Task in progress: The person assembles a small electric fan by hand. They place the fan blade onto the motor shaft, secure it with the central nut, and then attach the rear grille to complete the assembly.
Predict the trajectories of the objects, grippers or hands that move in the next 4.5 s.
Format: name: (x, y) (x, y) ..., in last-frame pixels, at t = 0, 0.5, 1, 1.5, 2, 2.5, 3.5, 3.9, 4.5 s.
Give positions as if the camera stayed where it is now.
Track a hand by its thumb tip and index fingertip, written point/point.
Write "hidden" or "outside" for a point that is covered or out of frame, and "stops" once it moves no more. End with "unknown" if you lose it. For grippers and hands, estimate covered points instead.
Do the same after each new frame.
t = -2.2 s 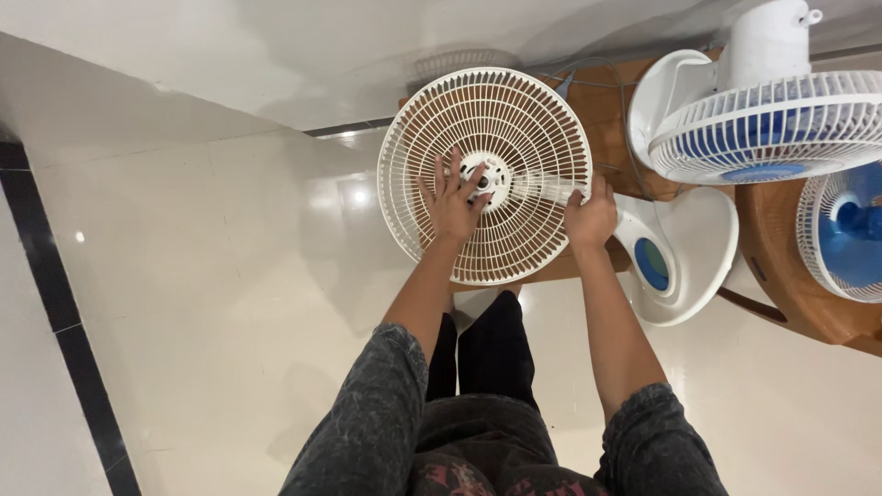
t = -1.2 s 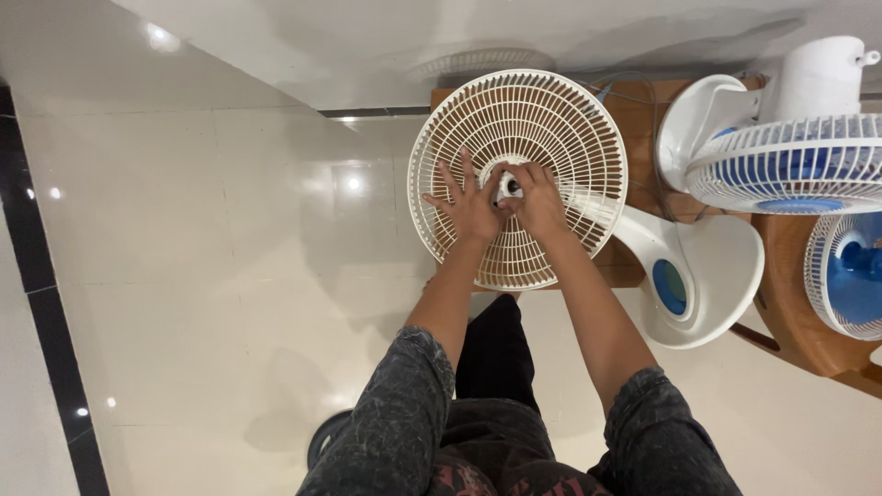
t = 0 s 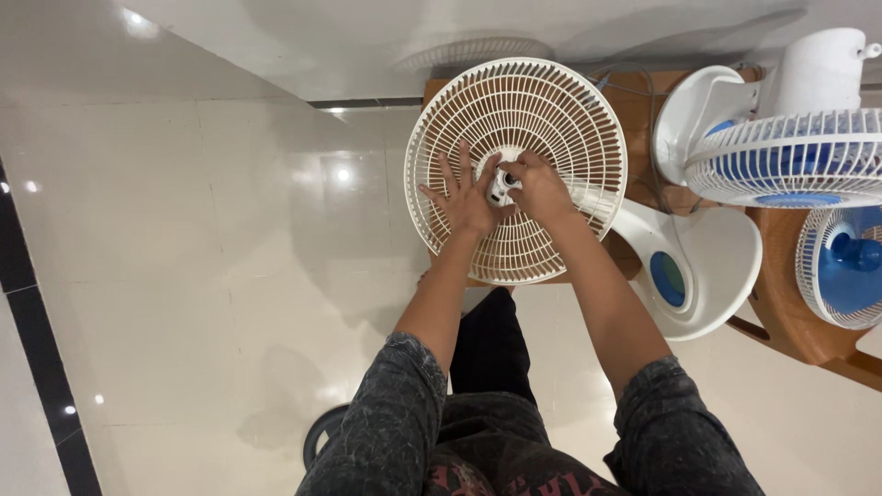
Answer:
cream round rear fan grille: (515, 171) (515, 173) (517, 171) (515, 169) (516, 169) (510, 166) (476, 166) stops
white plastic locking nut: (510, 179) (511, 180) (509, 180) (504, 182) (544, 163) hidden hidden hidden hidden
left hand: (518, 215)/(496, 154) (517, 218)/(497, 156) (518, 217)/(499, 153) (513, 215)/(495, 153) (519, 219)/(496, 154) (510, 210)/(498, 145) (496, 186)/(479, 161) (500, 184)/(481, 145) (502, 181)/(459, 136)
right hand: (513, 196)/(502, 166) (501, 198)/(528, 175) (515, 203)/(501, 171) (513, 195)/(498, 171) (534, 174)/(533, 148) (597, 200)/(603, 211) (576, 176)/(585, 178) (575, 167)/(583, 167) (582, 159)/(591, 161)

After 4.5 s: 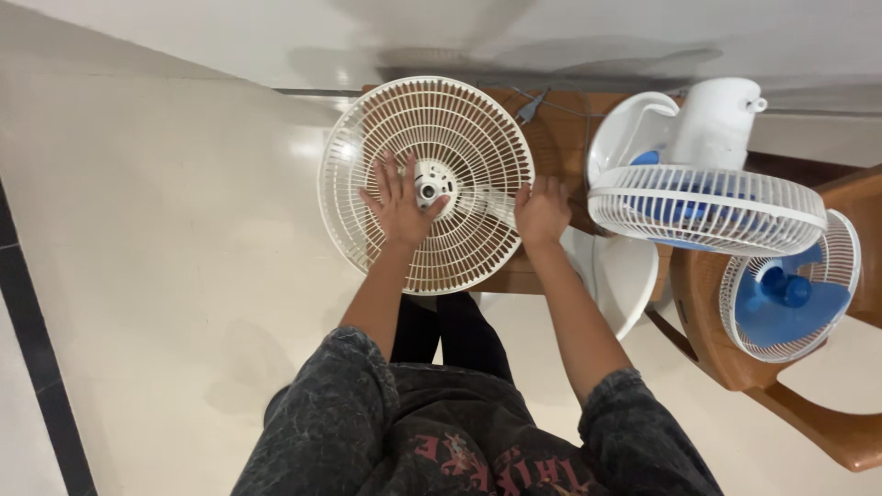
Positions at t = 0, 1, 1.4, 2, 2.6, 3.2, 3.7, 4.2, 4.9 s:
left hand: (449, 198)/(410, 151) (437, 211)/(408, 154) (441, 218)/(408, 160) (439, 220)/(404, 161) (433, 220)/(404, 159) (440, 218)/(404, 163) (439, 223)/(404, 164) stops
right hand: (526, 184)/(535, 186) (425, 209)/(419, 177) (431, 210)/(424, 180) (415, 208)/(441, 174) (430, 207)/(445, 191) (442, 205)/(427, 172) (415, 199)/(445, 181) stops

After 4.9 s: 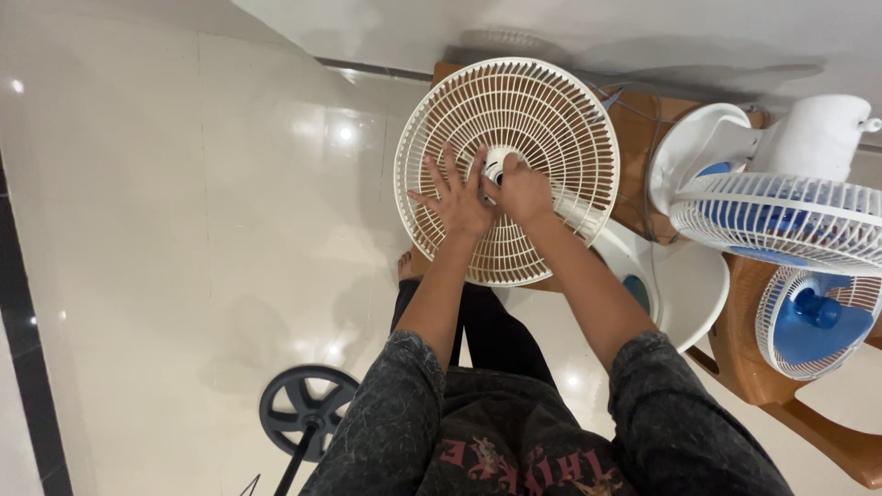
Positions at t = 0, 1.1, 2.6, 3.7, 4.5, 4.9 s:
cream round rear fan grille: (507, 171) (503, 180) (498, 188) (494, 183) (488, 206) (491, 200)
white plastic locking nut: (500, 179) (497, 186) (494, 194) (491, 192) (482, 211) (484, 206)
left hand: (500, 206)/(482, 142) (505, 213)/(477, 157) (496, 216)/(478, 173) (478, 207)/(495, 171) (481, 255)/(464, 196) (483, 250)/(462, 192)
right hand: (481, 178)/(512, 167) (493, 200)/(505, 168) (504, 210)/(502, 181) (500, 209)/(502, 199) (474, 228)/(485, 196) (468, 218)/(486, 189)

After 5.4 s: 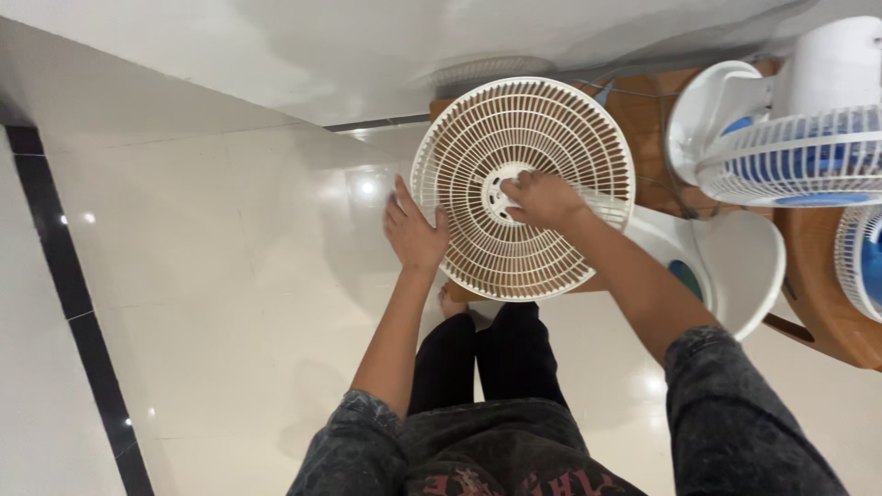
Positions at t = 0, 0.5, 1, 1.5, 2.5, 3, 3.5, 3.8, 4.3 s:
cream round rear fan grille: (522, 189) (532, 185) (542, 172) (538, 162) (534, 155) (532, 147) (527, 149) (525, 150) (532, 150)
white plastic locking nut: (514, 194) (524, 190) (534, 178) (534, 168) (528, 160) (528, 150) (521, 156) stops
left hand: (438, 210)/(397, 180) (436, 226)/(422, 207) (476, 250)/(466, 249) (487, 256)/(468, 258) (453, 221)/(444, 210) (518, 244)/(526, 243) (467, 241)/(454, 216) stops
right hand: (510, 211)/(510, 187) (516, 204)/(528, 185) (520, 186)/(544, 168) (513, 180)/(552, 151) (519, 177)/(534, 144) (513, 163)/(537, 136) (510, 177)/(529, 141) stops

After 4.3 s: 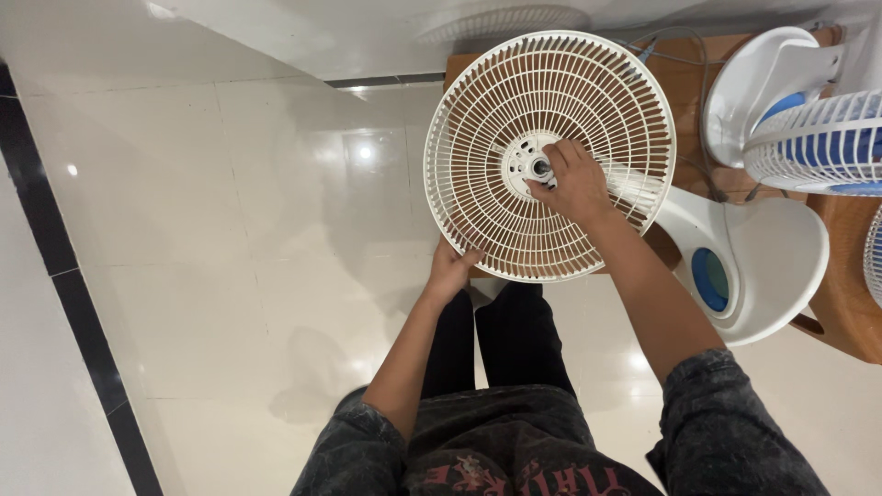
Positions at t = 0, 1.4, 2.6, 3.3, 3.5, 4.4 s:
cream round rear fan grille: (550, 157) (554, 155) (521, 139) (523, 143) (519, 147) (507, 161)
white fan body with blue oval panel: (685, 220) (685, 220) (685, 220) (685, 220) (685, 220) (666, 190)
white plastic locking nut: (542, 167) (545, 163) (517, 145) (519, 151) (517, 153) (507, 161)
left hand: (479, 252)/(470, 224) (484, 249)/(469, 229) (535, 160)/(515, 133) (531, 167)/(521, 136) (530, 175)/(516, 133) (420, 214)/(410, 175)
right hand: (532, 184)/(548, 151) (525, 172)/(547, 152) (617, 195)/(636, 178) (621, 196)/(638, 177) (610, 195)/(633, 174) (604, 190)/(619, 159)

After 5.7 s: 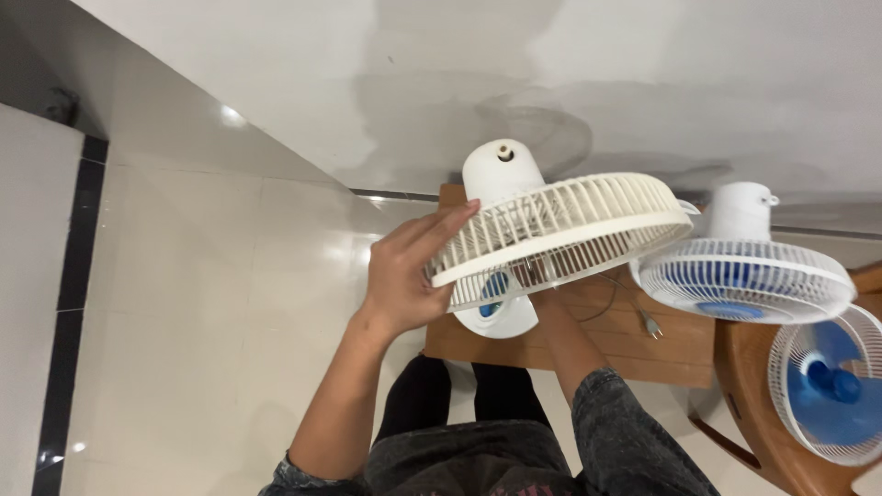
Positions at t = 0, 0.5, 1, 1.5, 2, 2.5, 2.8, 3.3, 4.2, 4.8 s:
cream round rear fan grille: (555, 237) (640, 357) (679, 398) (697, 401) (701, 373) (726, 393) (754, 397) (766, 399) (743, 372) (742, 374)
white fan body with blue oval panel: (506, 259) (571, 284) stops
left hand: (452, 266)/(477, 203) (523, 381)/(563, 329) (558, 435)/(595, 378) (580, 430)/(618, 377) (583, 421)/(615, 360) (607, 404)/(645, 366) (629, 403)/(667, 363) (626, 417)/(672, 377) (609, 409)/(640, 359) (615, 411)/(636, 359)
right hand: (505, 229)/(505, 225) (604, 334)/(606, 326) (578, 323)/(591, 307) (590, 318)/(601, 299) (588, 316)/(604, 288) (825, 381)/outside (801, 378)/(854, 368) (647, 315)/(665, 297) (648, 315)/(671, 295) (654, 322)/(687, 300)

